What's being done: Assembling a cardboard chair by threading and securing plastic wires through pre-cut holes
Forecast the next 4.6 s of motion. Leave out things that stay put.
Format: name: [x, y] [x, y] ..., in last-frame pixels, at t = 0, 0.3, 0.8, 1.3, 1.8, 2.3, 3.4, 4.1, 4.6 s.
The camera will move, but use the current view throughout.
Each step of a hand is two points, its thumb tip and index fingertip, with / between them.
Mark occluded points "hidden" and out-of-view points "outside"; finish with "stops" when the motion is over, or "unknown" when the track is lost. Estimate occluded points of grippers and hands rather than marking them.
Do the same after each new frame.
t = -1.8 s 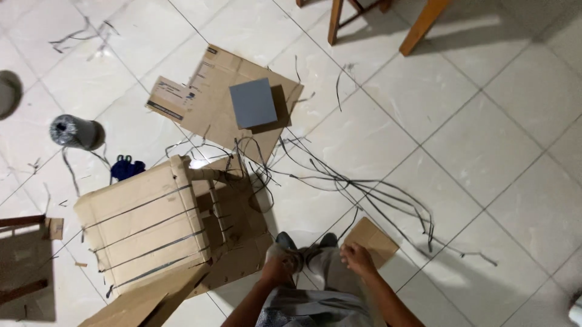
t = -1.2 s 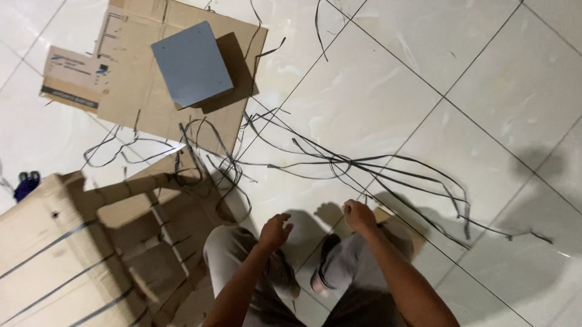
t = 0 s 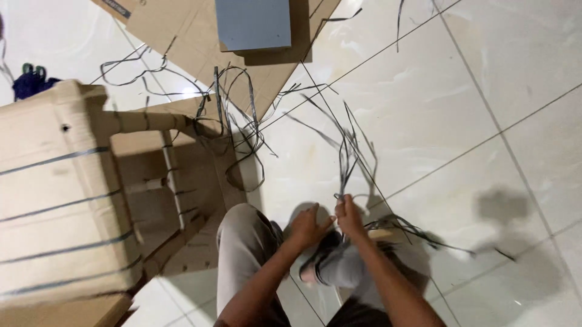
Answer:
bundle of grey plastic strings: [346, 193] [319, 252] outside outside outside outside [9, 239] [87, 224] [57, 258]
left hand: [332, 218]/[317, 207] [320, 248]/[323, 255] [246, 310]/[273, 315] outside outside outside outside [105, 227]/[120, 219] [71, 257]/[111, 255]
right hand: [340, 205]/[339, 205] [329, 274]/[332, 247] outside outside outside outside [32, 237]/[61, 237] [65, 241]/[97, 216] outside

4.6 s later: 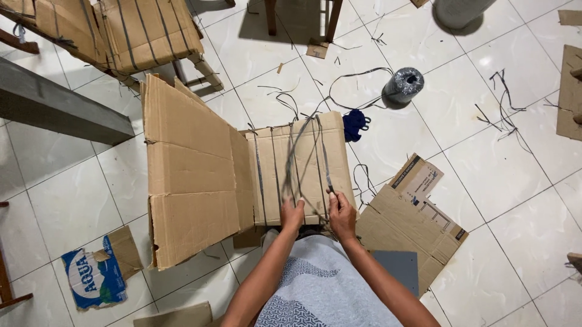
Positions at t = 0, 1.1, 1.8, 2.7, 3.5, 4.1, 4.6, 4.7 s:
single grey plastic string: hidden [314, 196] [279, 224] [203, 294] [154, 194] [179, 104] [177, 72] [187, 77]
left hand: [303, 201]/[294, 197] [282, 180]/[290, 173] [292, 231]/[286, 235] outside/[196, 322] [101, 207]/[111, 203] [156, 120]/[169, 116] [169, 109]/[183, 115] [183, 112]/[196, 119]
right hand: [332, 196]/[326, 194] [341, 187]/[335, 193] [300, 239]/[299, 238] [235, 270]/[226, 244] [206, 198]/[208, 198] [197, 118]/[198, 122] [186, 83]/[192, 93] [196, 87]/[199, 97]

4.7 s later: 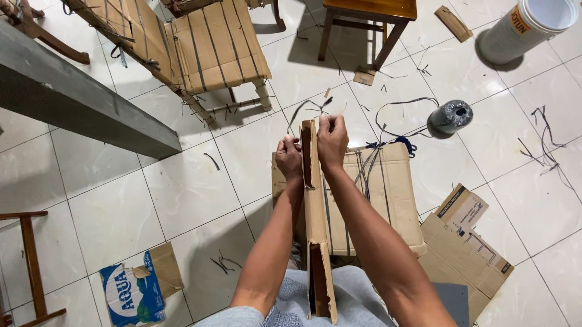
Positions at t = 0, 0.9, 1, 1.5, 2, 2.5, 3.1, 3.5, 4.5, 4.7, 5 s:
single grey plastic string: [305, 102] [317, 135] [316, 138] [317, 154] [313, 170] [316, 201] [330, 216] [331, 232] [330, 247] [331, 250] [331, 253]
left hand: [287, 135]/[297, 142] [291, 161]/[299, 164] [291, 161]/[298, 161] [295, 170]/[303, 172] [290, 192]/[298, 195] [288, 234]/[295, 234] [298, 266]/[303, 265] [309, 285]/[314, 292] [328, 296]/[325, 296] [329, 297]/[326, 295] [324, 307]/[325, 296]
right hand: [324, 114]/[322, 123] [317, 145]/[314, 134] [317, 145]/[314, 133] [320, 167]/[316, 152] [321, 193]/[318, 177] [322, 233]/[316, 219] [342, 269]/[334, 260] [336, 293]/[330, 289] [336, 319]/[325, 319] [332, 323]/[324, 323] outside/[330, 325]

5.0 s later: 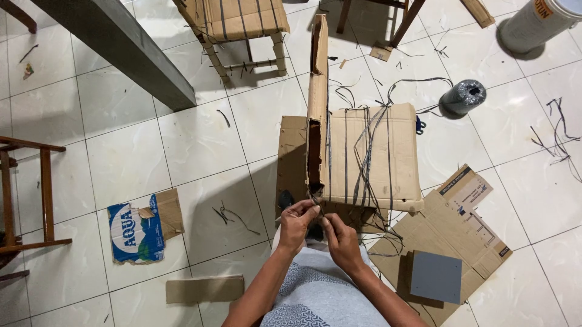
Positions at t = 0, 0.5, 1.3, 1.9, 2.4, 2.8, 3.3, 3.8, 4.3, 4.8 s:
single grey plastic string: [327, 159] [327, 159] [327, 158] [318, 188] [316, 189] [314, 194] [313, 194] [321, 184] stops
left hand: [317, 210]/[318, 202] [315, 211]/[315, 210] [306, 212]/[306, 214] [304, 191]/[312, 196] [312, 205]/[313, 191] [312, 205]/[311, 205] [297, 197]/[289, 209] [281, 176]/[289, 183] [281, 153]/[288, 173] [286, 147]/[291, 165]
right hand: [323, 222]/[320, 223] [323, 219]/[320, 212] [318, 209]/[318, 207] [316, 198]/[321, 201] [316, 198]/[320, 205] [317, 201]/[321, 207] [322, 201]/[320, 199] [343, 186]/[344, 197] [349, 170]/[350, 188] [360, 160]/[363, 177]

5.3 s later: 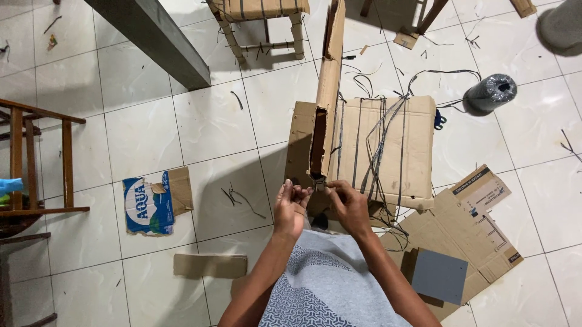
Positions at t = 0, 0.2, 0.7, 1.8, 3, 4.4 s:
left hand: [286, 181]/[291, 190] [288, 185]/[292, 192] [301, 201]/[300, 214] [308, 201]/[311, 199] [313, 184]/[320, 184] [309, 183]/[312, 183]
right hand: [326, 189]/[327, 187] [323, 188]/[324, 185] [305, 192]/[312, 191] [315, 195]/[317, 192] [322, 186]/[322, 183] [314, 192]/[314, 187]

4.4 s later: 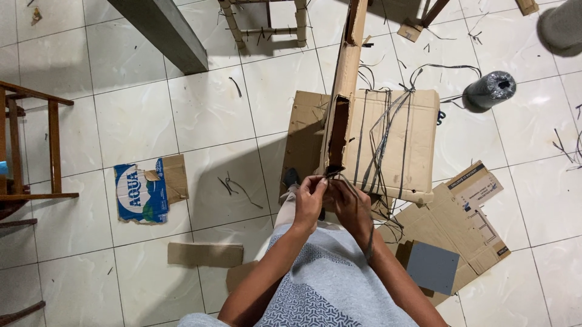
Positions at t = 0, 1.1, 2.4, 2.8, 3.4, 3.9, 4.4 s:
single grey plastic string: [331, 179] [330, 179] [327, 181] [331, 181] [332, 127] stops
left hand: [323, 180]/[325, 180] [311, 169]/[312, 173] [322, 183]/[317, 183] [339, 187]/[332, 186] [333, 188]/[328, 189] [306, 217]/[302, 218] [290, 210]/[281, 207]
right hand: [329, 189]/[329, 184] [342, 184]/[341, 182] [342, 197]/[334, 193] [339, 203]/[333, 197] [348, 223]/[346, 219] [355, 228]/[353, 227] [366, 217]/[366, 216]

